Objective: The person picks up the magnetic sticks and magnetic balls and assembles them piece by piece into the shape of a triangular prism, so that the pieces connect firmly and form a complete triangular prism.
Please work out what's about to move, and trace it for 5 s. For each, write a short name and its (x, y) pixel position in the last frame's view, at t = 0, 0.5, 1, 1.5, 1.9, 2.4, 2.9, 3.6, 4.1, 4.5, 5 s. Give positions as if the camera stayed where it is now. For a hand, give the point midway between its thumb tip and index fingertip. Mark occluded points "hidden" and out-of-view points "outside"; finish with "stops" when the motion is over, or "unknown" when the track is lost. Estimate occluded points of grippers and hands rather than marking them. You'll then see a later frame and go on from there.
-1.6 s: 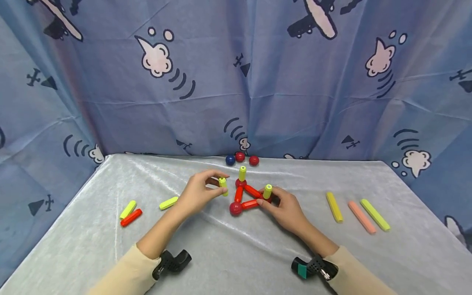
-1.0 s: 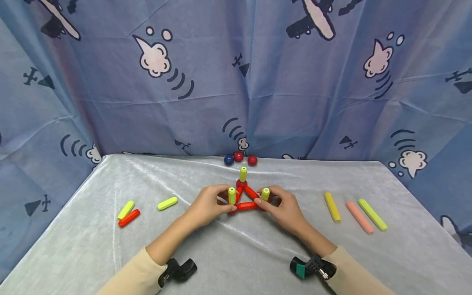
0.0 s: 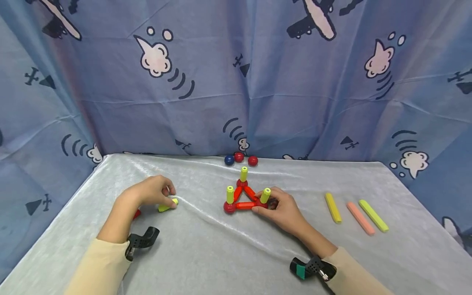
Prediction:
red magnetic ball: (253, 161) (253, 161) (253, 161) (253, 161) (254, 164) (249, 154) (242, 163) stops
red magnetic ball: (239, 157) (239, 157) (239, 157) (239, 157) (239, 157) (239, 157) (239, 157) (238, 158) (252, 162) (261, 169) (265, 185)
left hand: (184, 201) (202, 189) (242, 205) stops
right hand: (261, 203) (304, 187) (304, 184) (268, 166) (259, 166) (254, 155) (249, 159) (249, 161) (255, 165) (266, 168) (269, 186)

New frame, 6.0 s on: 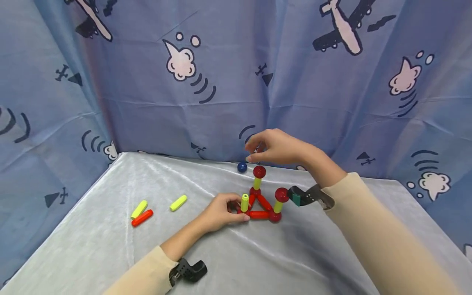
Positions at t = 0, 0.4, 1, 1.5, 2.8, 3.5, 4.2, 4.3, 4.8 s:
blue magnetic ball: (242, 166) (242, 166) (239, 167) (242, 171) (245, 195) stops
left hand: (256, 212) (256, 212) (257, 212) (257, 213) (258, 212) (258, 213) (257, 213) (257, 213) (256, 188)
right hand: (255, 158) (243, 165) (245, 168) (247, 172) (252, 196) (273, 183) (362, 212) (360, 214) (352, 215)

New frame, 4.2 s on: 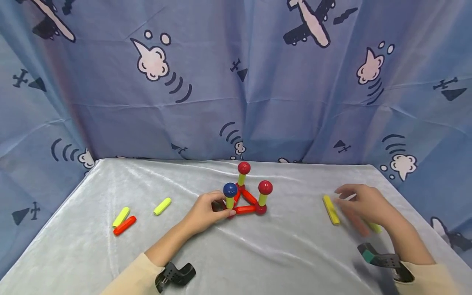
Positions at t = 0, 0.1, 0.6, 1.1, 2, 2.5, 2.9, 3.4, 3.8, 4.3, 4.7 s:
long yellow stick: (331, 210) (331, 210) (330, 209) (311, 190) (249, 186) (251, 197) (238, 205) (250, 228) (250, 228) (246, 227) (249, 209)
left hand: (241, 208) (241, 209) (238, 184) stops
right hand: (340, 198) (338, 200) (332, 201) (311, 182) (249, 181) (251, 193) (252, 197) (251, 210) (249, 220) (251, 229) (253, 210)

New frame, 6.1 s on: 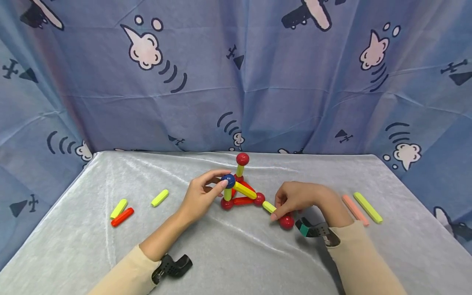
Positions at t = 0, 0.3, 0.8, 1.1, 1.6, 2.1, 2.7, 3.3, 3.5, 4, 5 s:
red triangular magnetic frame: (243, 195) (243, 195) (243, 195) (243, 195) (243, 195) (242, 195) (237, 192) stops
short lime-green stick: (228, 194) (228, 194) (228, 194) (228, 194) (228, 194) (227, 195) (219, 180) (221, 177) (225, 173) (234, 164) hidden
red magnetic ball: (243, 159) (243, 159) (243, 159) (243, 159) (243, 159) (241, 158) (251, 163) (254, 164) (258, 166) (252, 174) (252, 174)
red magnetic ball: (287, 221) (290, 215) (279, 179) (266, 179) (262, 177) (261, 176) (248, 184) (247, 183) (244, 182) (225, 175) (224, 174)
blue magnetic ball: (229, 181) (229, 181) (229, 181) (229, 181) (229, 181) (228, 181) (220, 167) (222, 164) (226, 160) (234, 152) (234, 152)
long yellow stick: (246, 190) (246, 190) (246, 190) (246, 190) (246, 190) (245, 190) (232, 187) (233, 185) (233, 182) (231, 168) (231, 168)
long salmon-pink stick: (355, 211) (355, 211) (355, 211) (355, 211) (355, 211) (355, 211) (355, 211) (355, 211) (355, 211) (355, 211) (348, 201)
right hand: (285, 214) (287, 212) (276, 187) (266, 185) (264, 189) (265, 194) (262, 201) (259, 184) (261, 186) (257, 193) (349, 198)

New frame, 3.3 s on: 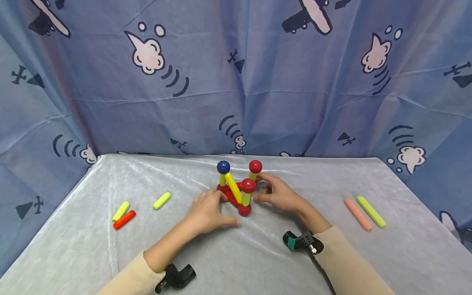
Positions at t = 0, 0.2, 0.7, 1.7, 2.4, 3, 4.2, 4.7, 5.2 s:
short lime-green stick: (223, 179) (226, 176) (236, 167) hidden hidden hidden hidden hidden hidden
red magnetic ball: (255, 166) (259, 169) (254, 177) (253, 177) (253, 177) (253, 177) (253, 177) (253, 177) (258, 181)
red magnetic ball: (249, 186) (245, 185) (226, 178) stops
blue magnetic ball: (223, 167) (228, 163) (236, 155) stops
long yellow stick: (234, 188) (234, 185) (232, 170) stops
long salmon-pink stick: (358, 214) (358, 214) (358, 214) (350, 204) (318, 180) (248, 178) (239, 188) stops
left hand: (242, 211) (243, 206) (236, 192) stops
right hand: (260, 187) (262, 189) (259, 196) (351, 201) (319, 169) (250, 168) (240, 180) (255, 191) (256, 195)

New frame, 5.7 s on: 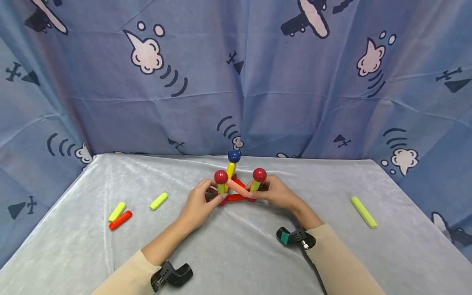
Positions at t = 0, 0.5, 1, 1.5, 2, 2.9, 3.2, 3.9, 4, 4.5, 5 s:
short lime-green stick: hidden hidden hidden hidden hidden (248, 183) (248, 183) (243, 191) stops
red magnetic ball: (260, 175) (260, 176) (265, 220) (265, 228) (244, 196) (218, 178) (218, 179) (210, 174) stops
red magnetic ball: (221, 177) (221, 177) (214, 167) (214, 168) (214, 165) (225, 156) (225, 155) (231, 156) stops
blue magnetic ball: (234, 156) (237, 157) (245, 164) (244, 164) (245, 169) (249, 171) (248, 171) (243, 178) stops
long salmon-pink stick: (239, 188) (239, 188) (225, 188) (225, 188) (218, 181) (224, 169) (223, 169) (221, 175) stops
left hand: (233, 191) (231, 194) (223, 190) (260, 223) (249, 205) (231, 190) (231, 191) (224, 189) stops
right hand: (255, 192) (254, 196) (261, 198) (259, 194) (251, 187) (253, 190) (253, 190) (254, 199) (263, 193) (345, 186) (361, 205)

